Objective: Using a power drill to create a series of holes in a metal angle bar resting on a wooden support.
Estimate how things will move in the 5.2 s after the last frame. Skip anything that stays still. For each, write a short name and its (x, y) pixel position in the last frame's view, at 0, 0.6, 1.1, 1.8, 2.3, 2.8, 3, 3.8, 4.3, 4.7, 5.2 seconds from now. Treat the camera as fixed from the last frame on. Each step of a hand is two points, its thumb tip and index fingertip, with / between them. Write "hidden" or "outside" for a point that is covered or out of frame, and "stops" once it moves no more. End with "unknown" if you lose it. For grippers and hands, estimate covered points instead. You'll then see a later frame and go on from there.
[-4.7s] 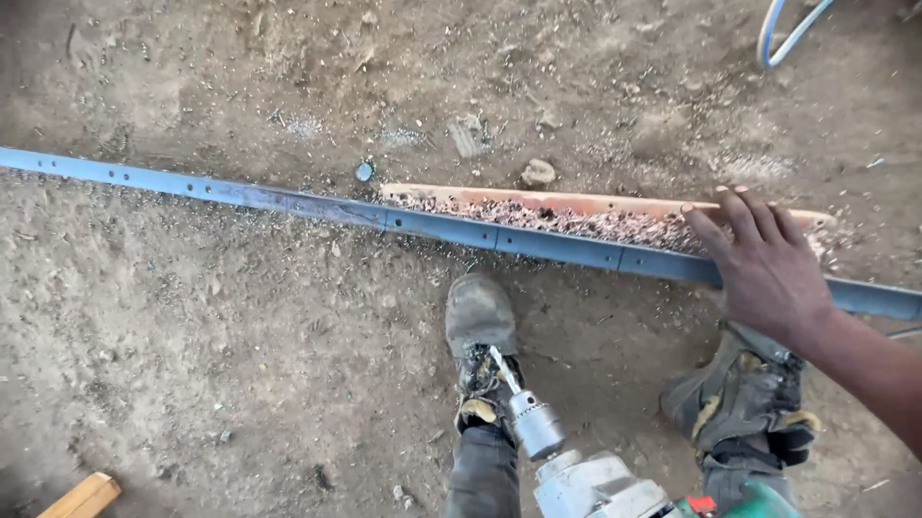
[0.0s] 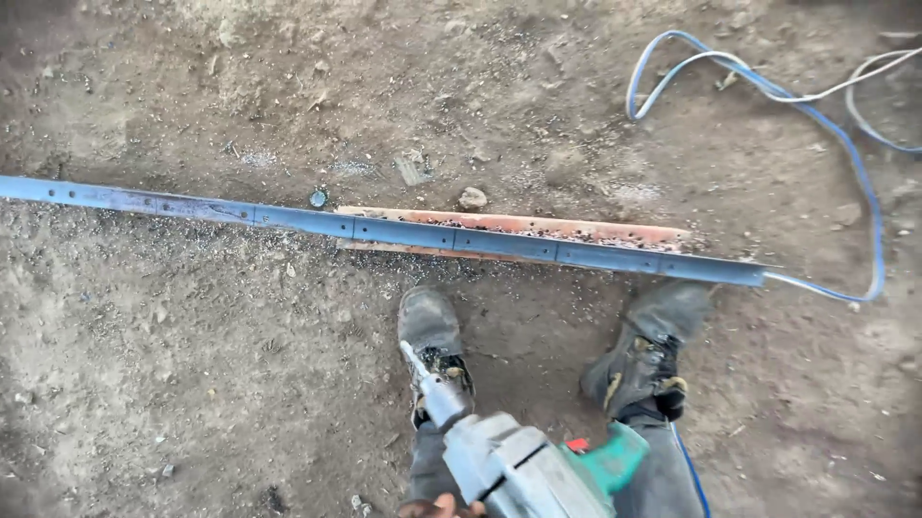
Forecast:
grey and green power drill: hidden (474, 484) outside outside (363, 478) (305, 397) (303, 375) (304, 354) (286, 363) (286, 344) (295, 341)

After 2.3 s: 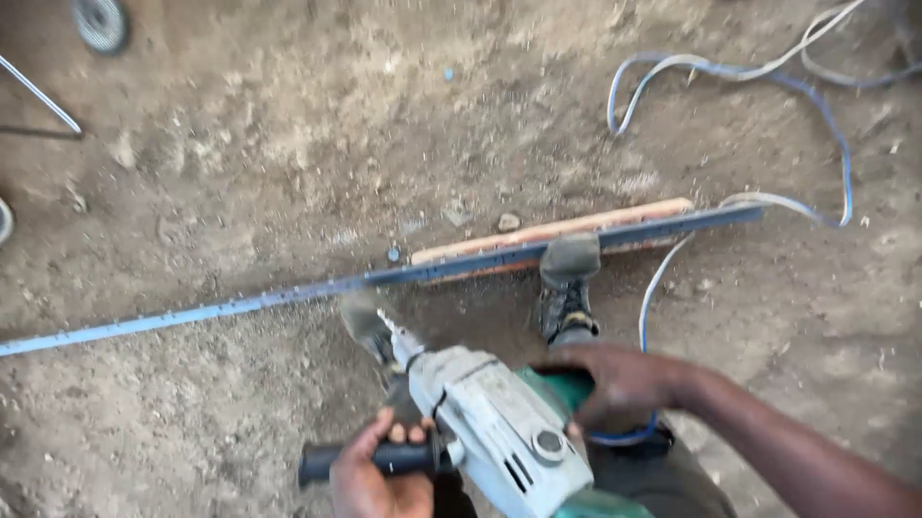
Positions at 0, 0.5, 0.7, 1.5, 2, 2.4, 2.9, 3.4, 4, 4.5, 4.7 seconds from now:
grey and green power drill: (497, 429) (440, 392) (432, 379) (427, 365) (417, 373) (413, 361) (418, 358) (411, 356) (416, 349) (417, 352) (418, 343)
left hand: (394, 409)/(395, 431) (360, 350)/(357, 355) (356, 336)/(357, 340) (357, 322)/(359, 325) (351, 326)/(351, 329) (351, 316)/(352, 318) (355, 322)/(358, 325) stops
right hand: (581, 433)/(531, 373) (492, 395)/(485, 359) (488, 376)/(482, 354) (485, 375)/(479, 342) (479, 381)/(473, 349) (477, 372)/(473, 343) (474, 358)/(471, 334) (471, 355)/(469, 335) (472, 350)/(470, 335) stops

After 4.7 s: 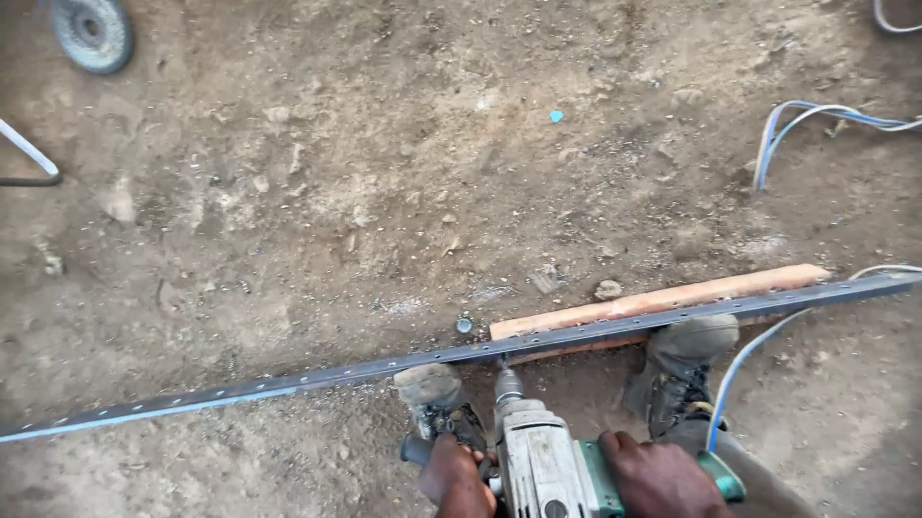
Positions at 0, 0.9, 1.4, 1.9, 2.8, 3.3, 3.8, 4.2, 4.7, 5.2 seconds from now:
grey and green power drill: (543, 466) (535, 455) (544, 475) (560, 490) (566, 482) (559, 462) (552, 452) (552, 457) (562, 449) (557, 440)
left hand: (447, 434)/(464, 439) (465, 432)/(473, 428) (453, 434)/(459, 450) (475, 446)/(478, 450) (472, 430)/(483, 440) (470, 423)/(478, 430) (468, 415)/(473, 422) (467, 417)/(470, 432) (472, 425)/(471, 434) (476, 414)/(486, 427)
right hand: (614, 469)/(602, 451) (593, 440)/(580, 412) (622, 502)/(609, 469) (639, 509)/(626, 479) (643, 492)/(631, 468) (648, 471)/(631, 449) (649, 462)/(630, 443) (656, 475)/(639, 459) (644, 465)/(635, 441) (637, 446)/(623, 423)

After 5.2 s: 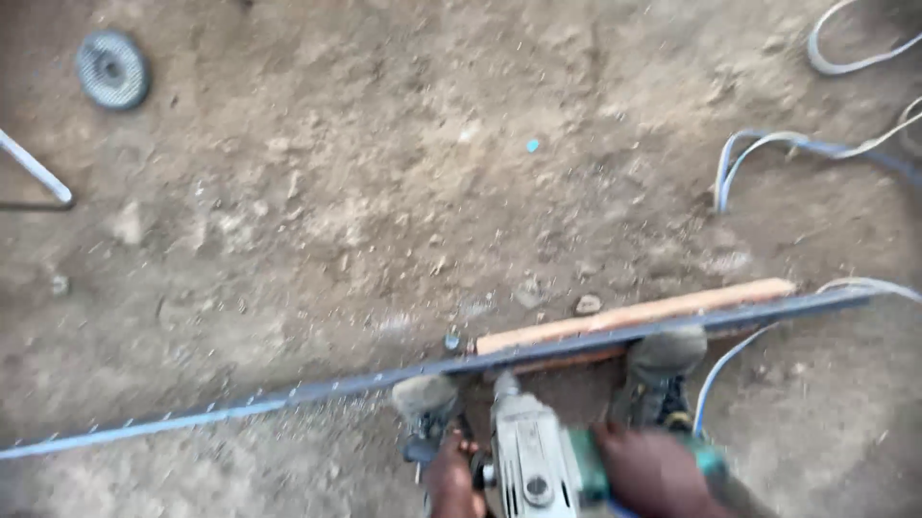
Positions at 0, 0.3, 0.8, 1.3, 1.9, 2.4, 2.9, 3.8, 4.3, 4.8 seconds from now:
grey and green power drill: (533, 460) (537, 489) (636, 502) (650, 483) (658, 468) (659, 489) (649, 460) (642, 463) (611, 444) (640, 447)
left hand: (456, 437)/(465, 449) (459, 454)/(459, 463) (541, 447)/(548, 456) (557, 437)/(567, 438) (585, 437)/(591, 435) (562, 441)/(564, 439) (570, 415)/(563, 413) (604, 440)/(578, 431) (533, 450)/(534, 452) (550, 441)/(550, 437)
right hand: (607, 463)/(594, 442) outside/(624, 503) (719, 510)/(694, 483) (732, 491)/(711, 474) (732, 458)/(719, 442) (729, 470)/(718, 457) (723, 449)/(713, 438) (722, 448)/(710, 440) (691, 393)/(690, 400) (722, 404)/(680, 386)

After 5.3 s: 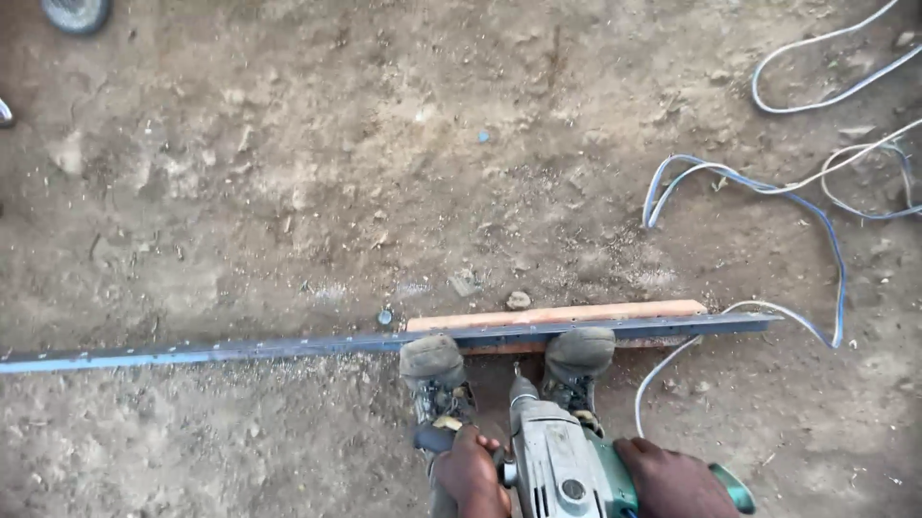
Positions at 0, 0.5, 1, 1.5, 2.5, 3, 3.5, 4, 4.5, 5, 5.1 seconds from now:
grey and green power drill: (558, 463) (554, 440) (554, 435) (561, 434) (562, 441) (541, 419) (543, 426) (555, 441) (558, 428) (561, 412) (533, 393)
left hand: (471, 419)/(470, 429) (475, 395)/(477, 395) (476, 398)/(483, 401) (483, 390)/(489, 396) (482, 393)/(490, 394) (468, 393)/(470, 401) (468, 406)/(474, 411) (469, 403)/(469, 412) (488, 388)/(489, 392) (489, 405)/(496, 400) (477, 397)/(484, 394)
right hand: (625, 472)/(614, 452) (627, 442)/(614, 428) (619, 440)/(611, 425) (625, 451)/(618, 432) (623, 452)/(612, 428) (616, 418)/(612, 406) (619, 432)/(608, 414) (625, 430)/(616, 414) (628, 422)/(616, 403) (618, 374)/(617, 378) (614, 372)/(608, 370)

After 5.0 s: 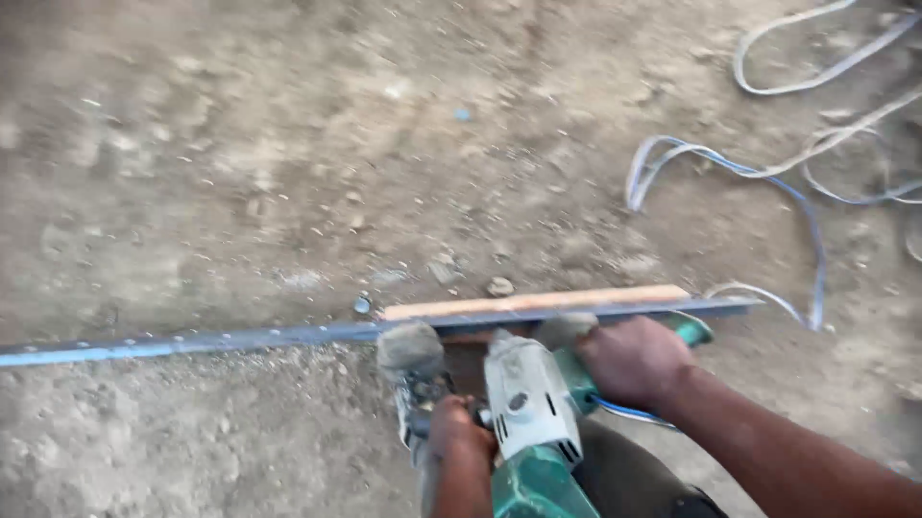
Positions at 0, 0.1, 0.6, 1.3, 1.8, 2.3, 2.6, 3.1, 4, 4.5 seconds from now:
grey and green power drill: (530, 403) (502, 385) (558, 445) outside outside (651, 500) (631, 438) (614, 416) stops
left hand: (457, 401)/(465, 395) (444, 393)/(452, 389) (453, 405)/(459, 409) (525, 466)/(535, 486) (486, 471)/(492, 491) (545, 435)/(548, 447) (543, 391)/(548, 395) (532, 373)/(533, 371) (524, 376)/(520, 374) (524, 379)/(516, 372)
right hand: (585, 360)/(584, 365) (580, 359)/(574, 357) (621, 447)/(604, 412) outside outside outside/(730, 501) (707, 440)/(689, 423) (692, 422)/(669, 405) (690, 393)/(681, 392) (690, 395)/(674, 390)

